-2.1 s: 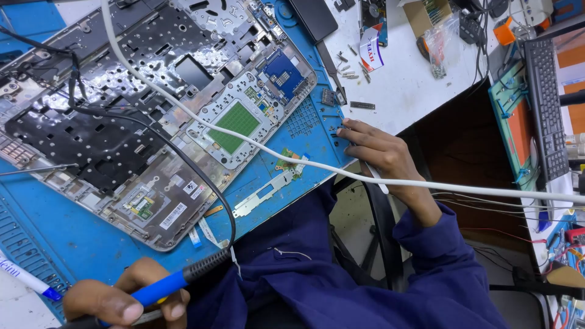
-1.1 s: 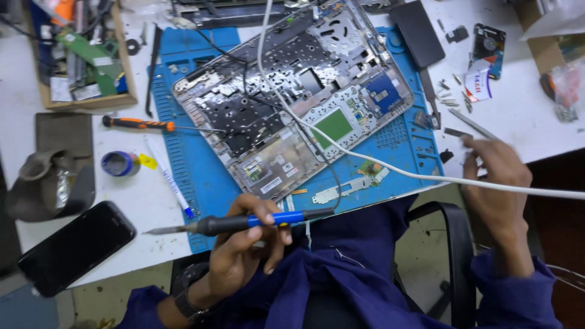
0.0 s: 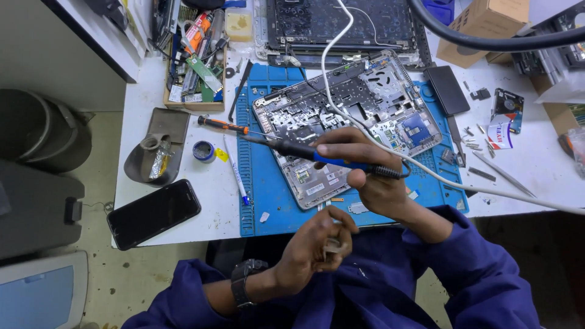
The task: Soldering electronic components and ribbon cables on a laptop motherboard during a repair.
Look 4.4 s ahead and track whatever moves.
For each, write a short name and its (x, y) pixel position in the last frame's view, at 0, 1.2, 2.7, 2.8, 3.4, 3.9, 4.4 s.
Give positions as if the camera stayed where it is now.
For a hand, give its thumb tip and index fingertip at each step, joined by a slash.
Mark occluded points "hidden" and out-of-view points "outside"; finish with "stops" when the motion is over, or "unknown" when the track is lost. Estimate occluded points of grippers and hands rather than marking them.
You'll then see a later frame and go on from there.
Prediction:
blue and black soldering iron: (315, 155) (381, 200) (364, 211) (363, 211) (357, 206) (358, 206) (362, 207)
white ribbon cable with blue tip: (333, 246) (331, 223) (327, 218) stops
left hand: (329, 219)/(353, 231) (323, 225)/(329, 230) (326, 216)/(321, 230) stops
right hand: (355, 182)/(322, 153) (365, 204)/(375, 188) (361, 211)/(361, 201) (361, 212)/(358, 201) (354, 208)/(354, 197) (354, 209)/(355, 197) (360, 210)/(359, 199)

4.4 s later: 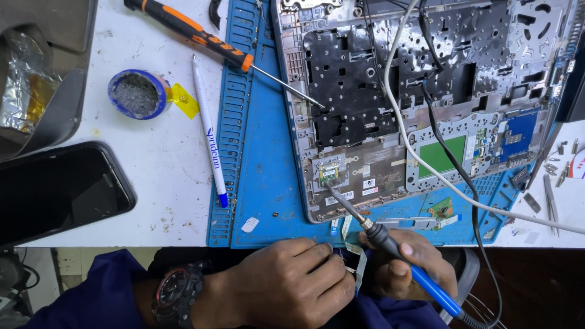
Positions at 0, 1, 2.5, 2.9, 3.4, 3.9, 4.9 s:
blue and black soldering iron: (406, 262) (405, 261) (441, 262) (442, 250) (432, 247) (424, 269) (392, 268)
white ribbon cable with blue tip: (349, 270) (349, 268) (360, 286) (346, 250) (343, 281) (298, 273) (296, 233)
left hand: (355, 274)/(334, 282) (354, 276)/(335, 282) (363, 296)/(356, 295) (324, 257)/(352, 237) (342, 270)/(349, 253) (301, 264)/(308, 259) (299, 237)/(300, 243)
right hand: (400, 266)/(403, 245) (398, 266)/(401, 247) (442, 263)/(447, 245) (438, 248)/(440, 231) (430, 243)/(429, 229) (415, 270)/(419, 248) (372, 263)/(386, 255)

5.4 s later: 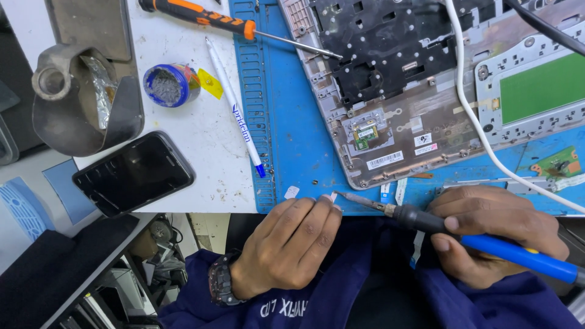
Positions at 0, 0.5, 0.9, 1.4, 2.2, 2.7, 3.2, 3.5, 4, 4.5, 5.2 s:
blue and black soldering iron: (459, 236) (456, 237) (457, 239) (456, 238) (568, 241) (583, 242) (570, 238) (575, 242) (571, 240) (559, 236) (569, 237)
white ribbon cable with blue tip: (333, 197) (332, 197) (330, 198) (331, 197) (330, 290) (314, 224) hidden outside outside hidden hidden
black smartphone: (133, 174) (133, 174) (133, 174) (133, 174) (133, 174) (133, 174) (133, 174) (133, 174) (133, 174) (133, 181) outside
left hand: (335, 205)/(336, 208) (335, 205)/(337, 207) (332, 204)/(335, 208) (333, 204)/(336, 208) (322, 266)/(339, 261) (262, 255)/(331, 256) unknown
right hand: (435, 229)/(456, 222) (431, 234)/(451, 225) (434, 237)/(452, 224) (434, 236)/(450, 220) (544, 231)/(569, 225) (573, 244)/outside (558, 241)/(584, 226) (566, 243)/outside (561, 239)/(575, 224) (553, 235)/(576, 224) (550, 238)/(574, 226)

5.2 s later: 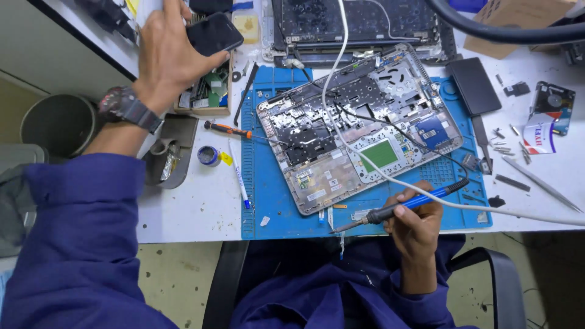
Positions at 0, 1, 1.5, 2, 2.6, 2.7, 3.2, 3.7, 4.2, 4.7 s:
blue and black soldering iron: (402, 207) (404, 207) (403, 208) (404, 208) (408, 196) (403, 193) (412, 197) (386, 220) (393, 192) (394, 193)
white ribbon cable with blue tip: hidden hidden hidden hidden (302, 169) (298, 167) (288, 155) (283, 145) (287, 144) (288, 148)
black smartphone: (206, 37) (221, 29) (221, 34) hidden hidden hidden hidden (218, 41) stops
left hand: (226, 51)/(184, 17) (238, 41)/(211, 15) (238, 43)/(215, 17) unknown
right hand: (394, 208)/(403, 202) (397, 208)/(403, 203) (395, 209)/(401, 204) (398, 208)/(403, 204) (403, 199)/(408, 192) (401, 196)/(403, 188) (409, 204)/(409, 192) (378, 224)/(378, 212) (389, 201)/(392, 185) (388, 200)/(391, 186)

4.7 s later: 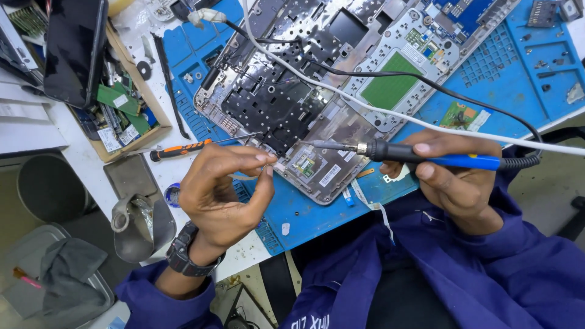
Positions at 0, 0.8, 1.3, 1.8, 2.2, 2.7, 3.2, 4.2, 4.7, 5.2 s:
blue and black soldering iron: (425, 157) (427, 154) (428, 157) (437, 188) (428, 196) (417, 196) (408, 203) (396, 203) stops
white ribbon cable with blue tip: (251, 176) (256, 165) (257, 143) (299, 125) (318, 142) (315, 137) (307, 161) (299, 162) (306, 159) (303, 160)
left hand: (268, 164)/(259, 161) (280, 164)/(230, 122) (272, 162)/(218, 147) (300, 149)/(272, 116) (307, 160)/(303, 148) (291, 166)/(316, 168) (282, 168)/(283, 178) (280, 157)/(277, 169) (290, 156)/(294, 168) (289, 158)/(280, 171)
right hand: (421, 170)/(418, 150) (424, 164)/(420, 142) (424, 166)/(420, 145) (433, 196)/(426, 182) (428, 207)/(416, 192) (399, 209)/(409, 195) (399, 207)/(398, 192) (390, 199)/(387, 182) (385, 200)/(393, 189) (384, 206)/(392, 193)

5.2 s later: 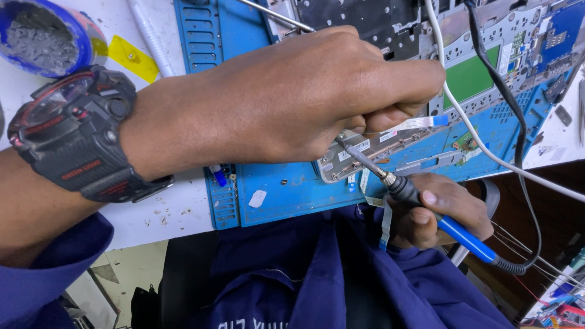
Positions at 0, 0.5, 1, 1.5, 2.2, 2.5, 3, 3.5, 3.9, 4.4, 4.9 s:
blue and black soldering iron: (435, 217) (436, 218) (436, 218) (435, 217) (432, 218) (445, 221) (443, 222) (445, 226) (484, 219) (536, 196) (570, 185)
white ribbon cable with blue tip: (416, 122) (418, 121) (420, 119) (418, 119) (415, 121) (409, 131) (405, 132) (407, 144) (470, 77) hidden hidden
left hand: (355, 103)/(372, 123) (358, 105)/(375, 124) (369, 104)/(379, 131) (371, 105)/(382, 133) (368, 108)/(376, 135) (363, 107)/(373, 132) (371, 104)/(375, 137) (346, 97)/(383, 144) (354, 99)/(379, 122) outside outside
right hand: (426, 213)/(431, 199) (425, 214)/(431, 199) (427, 215)/(432, 199) (425, 214)/(430, 195) (424, 216)/(430, 200) (435, 217)/(438, 202) (432, 221)/(436, 203) (446, 225)/(448, 211) (478, 220)/(470, 209) (535, 191)/(533, 188) (561, 177)/(562, 180)

